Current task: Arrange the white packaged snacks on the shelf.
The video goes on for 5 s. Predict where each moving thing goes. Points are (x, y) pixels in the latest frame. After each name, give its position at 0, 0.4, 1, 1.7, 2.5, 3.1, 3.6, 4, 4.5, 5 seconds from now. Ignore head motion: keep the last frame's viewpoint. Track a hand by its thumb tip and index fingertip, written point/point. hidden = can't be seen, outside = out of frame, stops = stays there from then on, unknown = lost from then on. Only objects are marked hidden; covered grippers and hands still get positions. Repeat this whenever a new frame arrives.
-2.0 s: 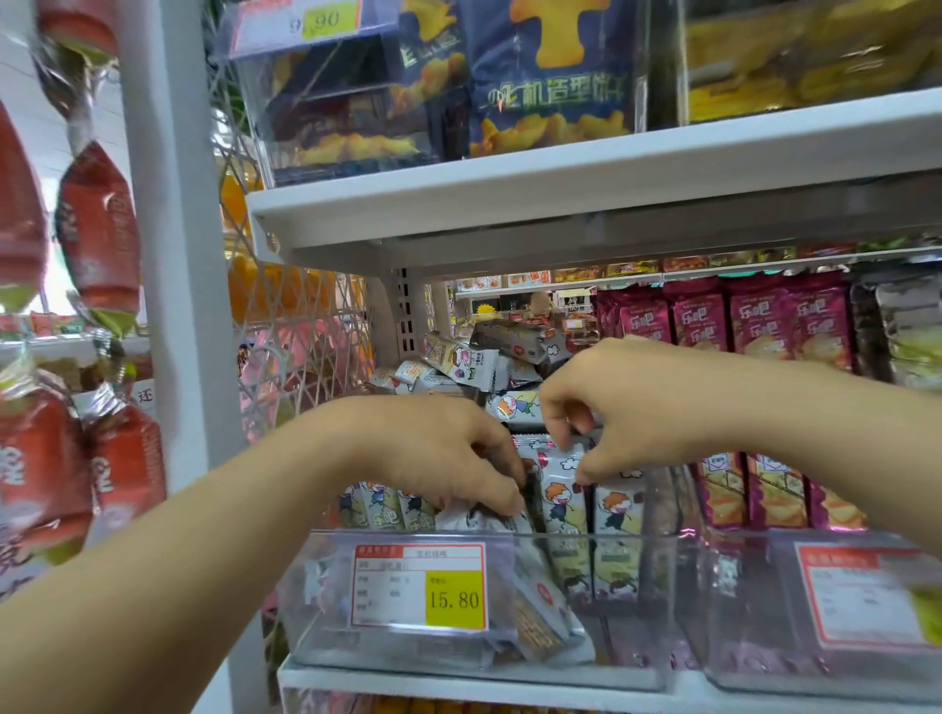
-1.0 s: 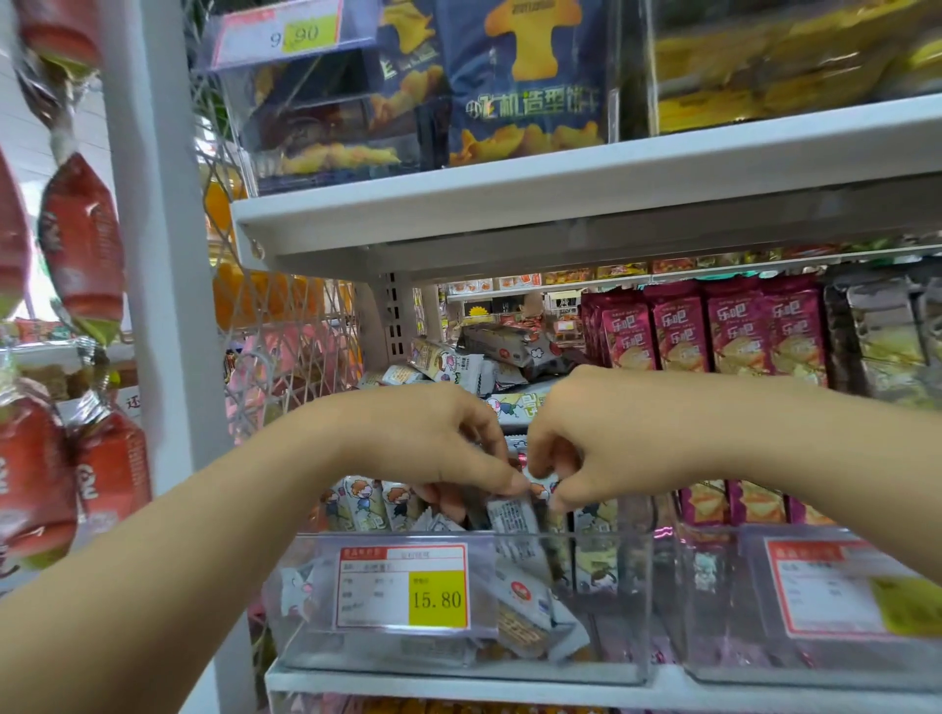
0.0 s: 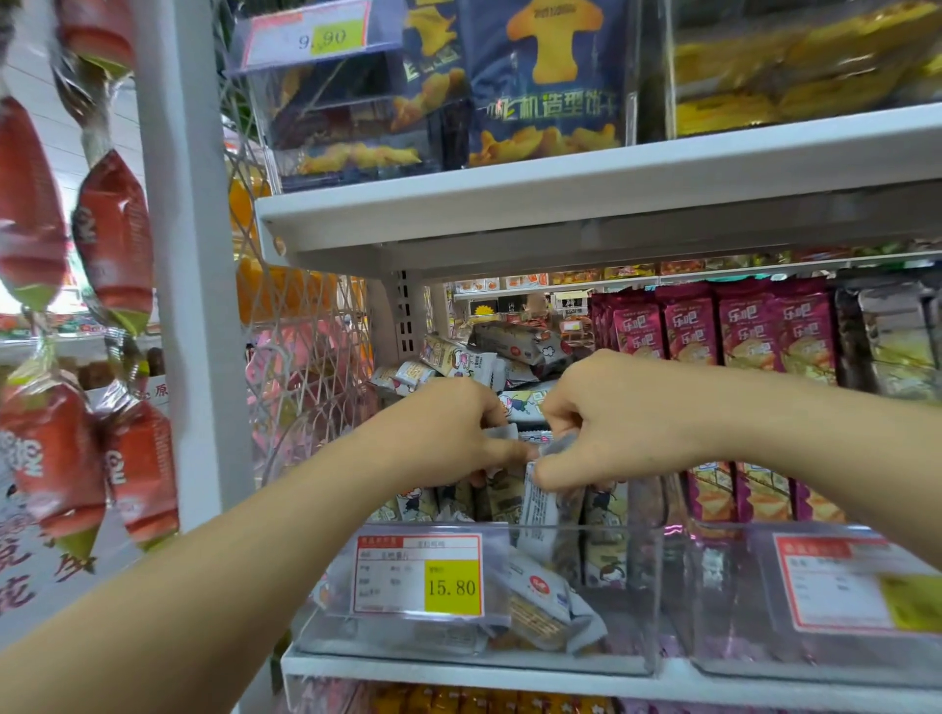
white cartoon snack packet: (503, 478) (509, 489) (472, 445) (475, 466) (510, 431) (523, 495) (492, 510) stops
white cartoon snack packet: (551, 508) (556, 505) (568, 510) (586, 525) (589, 532) (565, 519) (556, 530) (563, 536) stops
white cartoon snack packet: hidden hidden hidden hidden hidden hidden (429, 414) (429, 414) (433, 412) (404, 406)
left hand: (533, 443)/(496, 445) (528, 450)/(514, 445) (484, 435)/(475, 420) (468, 453)/(469, 430) (527, 464)/(514, 420) (525, 466)/(531, 425) (389, 484)/(391, 486) (390, 493)/(434, 494) stops
right hand: (530, 469)/(586, 438) (538, 463)/(542, 434) (528, 481)/(562, 450) (556, 492)/(579, 461) (555, 490)/(583, 460) (549, 509)/(597, 461) (539, 522)/(545, 460) (483, 466)/(454, 456) (471, 433)/(451, 440) (438, 361)/(431, 367)

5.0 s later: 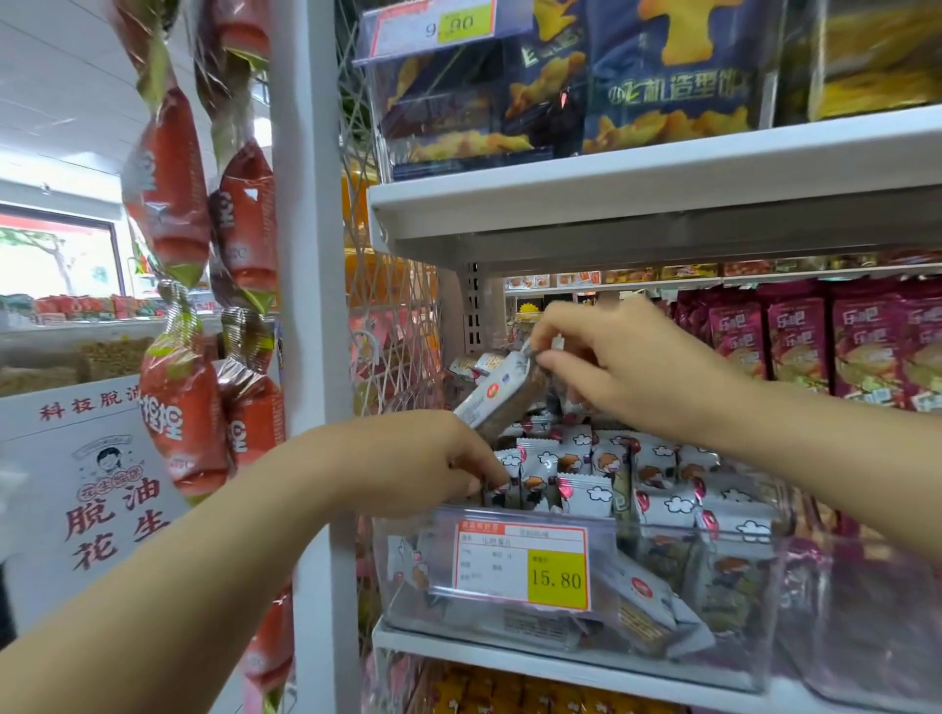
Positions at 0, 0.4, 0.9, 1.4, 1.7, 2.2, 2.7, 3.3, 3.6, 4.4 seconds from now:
white cartoon snack packet: (499, 395) (538, 378) (532, 389) (471, 442) (442, 459) (425, 469) (430, 476) hidden hidden hidden
white cartoon snack packet: hidden hidden hidden (535, 478) (535, 478) (535, 478) (535, 478) (565, 471) (558, 466) (517, 415)
left hand: (481, 476)/(522, 480) (502, 467)/(528, 455) (455, 441)/(487, 436) (424, 433)/(487, 413) (419, 407)/(479, 392) (408, 433)/(473, 384) (434, 435)/(481, 397) (513, 440)/(560, 411) (514, 437)/(541, 429) (501, 459)/(486, 422)
right hand: (534, 352)/(525, 357) (598, 325)/(590, 333) (572, 369)/(594, 348) (477, 421)/(469, 390) (447, 432)/(433, 403) (450, 446)/(418, 429) (504, 476)/(489, 436) (575, 458)/(534, 424) (566, 453)/(542, 429) (548, 430)/(543, 397)

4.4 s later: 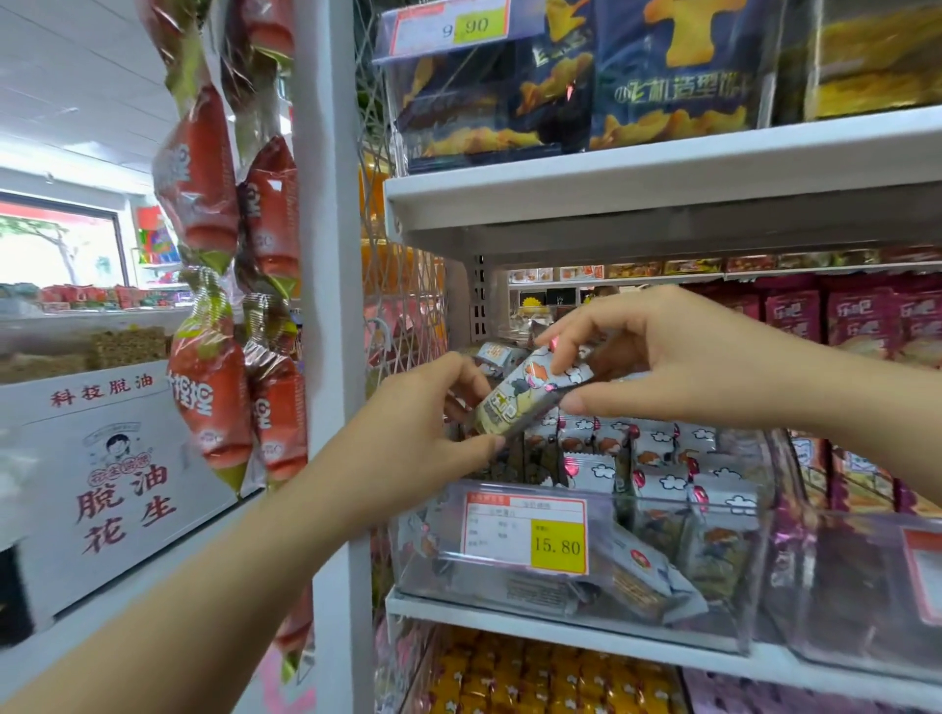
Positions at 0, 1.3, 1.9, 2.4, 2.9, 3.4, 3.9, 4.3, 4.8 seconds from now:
white cartoon snack packet: (525, 395) (399, 433) (399, 433) (399, 433) hidden hidden hidden hidden hidden
white cartoon snack packet: hidden (415, 530) (422, 483) (440, 410) (411, 456) (422, 445) stops
left hand: (508, 439)/(495, 404) (397, 473)/(418, 467) (390, 483)/(410, 479) (387, 462)/(409, 454) (383, 466)/(421, 441) (398, 464)/(423, 441) (402, 470)/(423, 450) stops
right hand: (554, 409)/(550, 379) (449, 449)/(431, 438) (455, 477)/(420, 455) (453, 404)/(450, 367) (413, 447)/(423, 441) (490, 460)/(471, 456) (491, 508)/(492, 522) (457, 505)/(455, 504) (505, 519)/(477, 509)

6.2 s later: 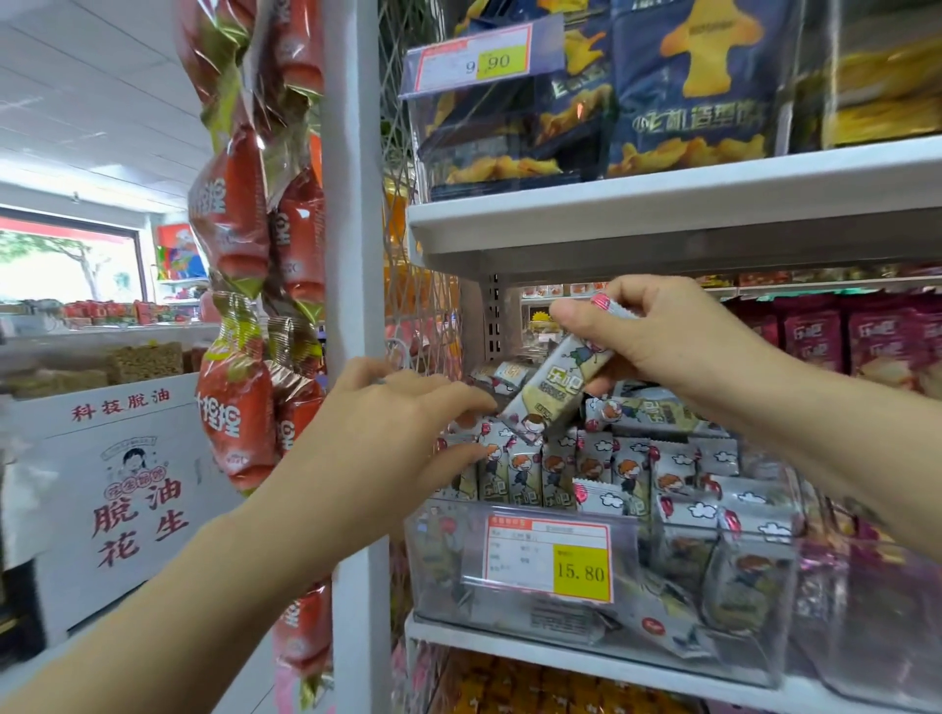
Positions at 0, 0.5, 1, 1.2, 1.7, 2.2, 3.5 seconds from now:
white cartoon snack packet: (565, 368) (500, 453) (505, 450) (515, 445) (527, 448) (521, 456) (525, 468)
left hand: (493, 454)/(489, 424) (439, 454)/(476, 459) (445, 463)/(495, 479) (446, 473)/(500, 483) (458, 475)/(494, 496) (473, 495)/(506, 493) (461, 495)/(495, 469)
right hand: (546, 309)/(569, 330) (446, 432)/(491, 401) (461, 440)/(482, 388) (476, 435)/(498, 384) (483, 439)/(507, 394) (500, 427)/(504, 395) (515, 435)/(483, 423)

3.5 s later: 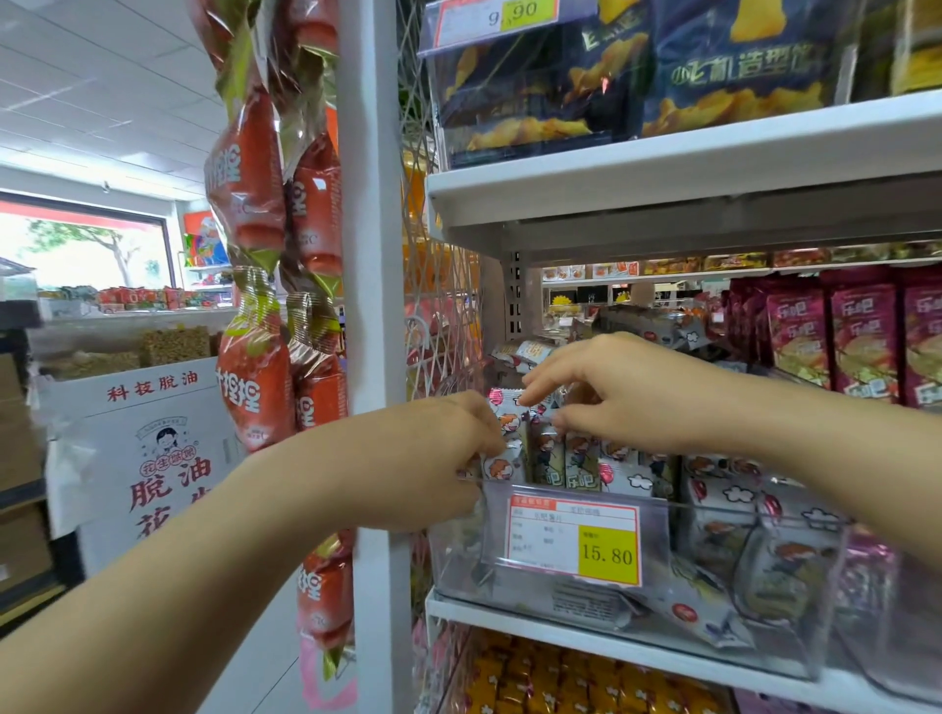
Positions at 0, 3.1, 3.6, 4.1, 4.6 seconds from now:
white cartoon snack packet: (567, 601) hidden hidden hidden (599, 453)
white cartoon snack packet: (692, 601) (685, 545) (706, 544) (718, 561) (718, 561)
left hand: (483, 475)/(517, 450) (492, 495)/(563, 449) (486, 490)/(568, 457) (482, 476)/(576, 460) (504, 460)/(536, 486)
right hand: (539, 414)/(504, 402) (615, 532)/(568, 524) (634, 543)/(591, 515) (586, 510)/(595, 488) (584, 430)/(581, 424)

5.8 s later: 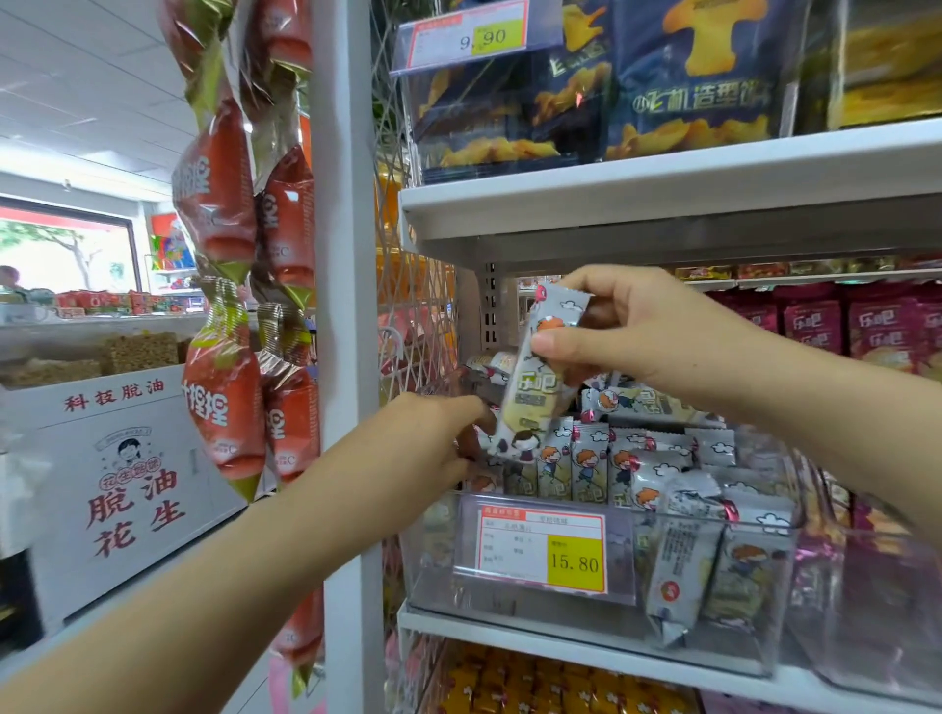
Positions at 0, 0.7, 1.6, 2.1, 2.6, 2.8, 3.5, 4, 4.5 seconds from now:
white cartoon snack packet: (537, 374) (483, 502) hidden hidden hidden hidden hidden hidden hidden
white cartoon snack packet: (681, 559) (681, 559) (701, 563) (706, 564) (684, 562) (679, 560) (686, 558) (724, 387) (721, 354)
white cartoon snack packet: hidden hidden hidden hidden (652, 528) (638, 525) (610, 499) (626, 511) (650, 523)
left hand: (483, 453)/(491, 435) (465, 448)/(502, 430) (608, 466)/(593, 494) (665, 486)/(623, 513) (679, 491)/(637, 536) (672, 502)/(633, 518) (622, 428)/(607, 438) (627, 431)/(610, 439) (650, 432)/(618, 448)
right hand: (533, 350)/(527, 330) (475, 465)/(498, 490) (660, 488)/(630, 467) (669, 495)/(633, 478) (671, 481)/(631, 467) (655, 474)/(634, 465) (646, 513)/(624, 473) (698, 351)/(687, 330) (752, 362)/(773, 343)

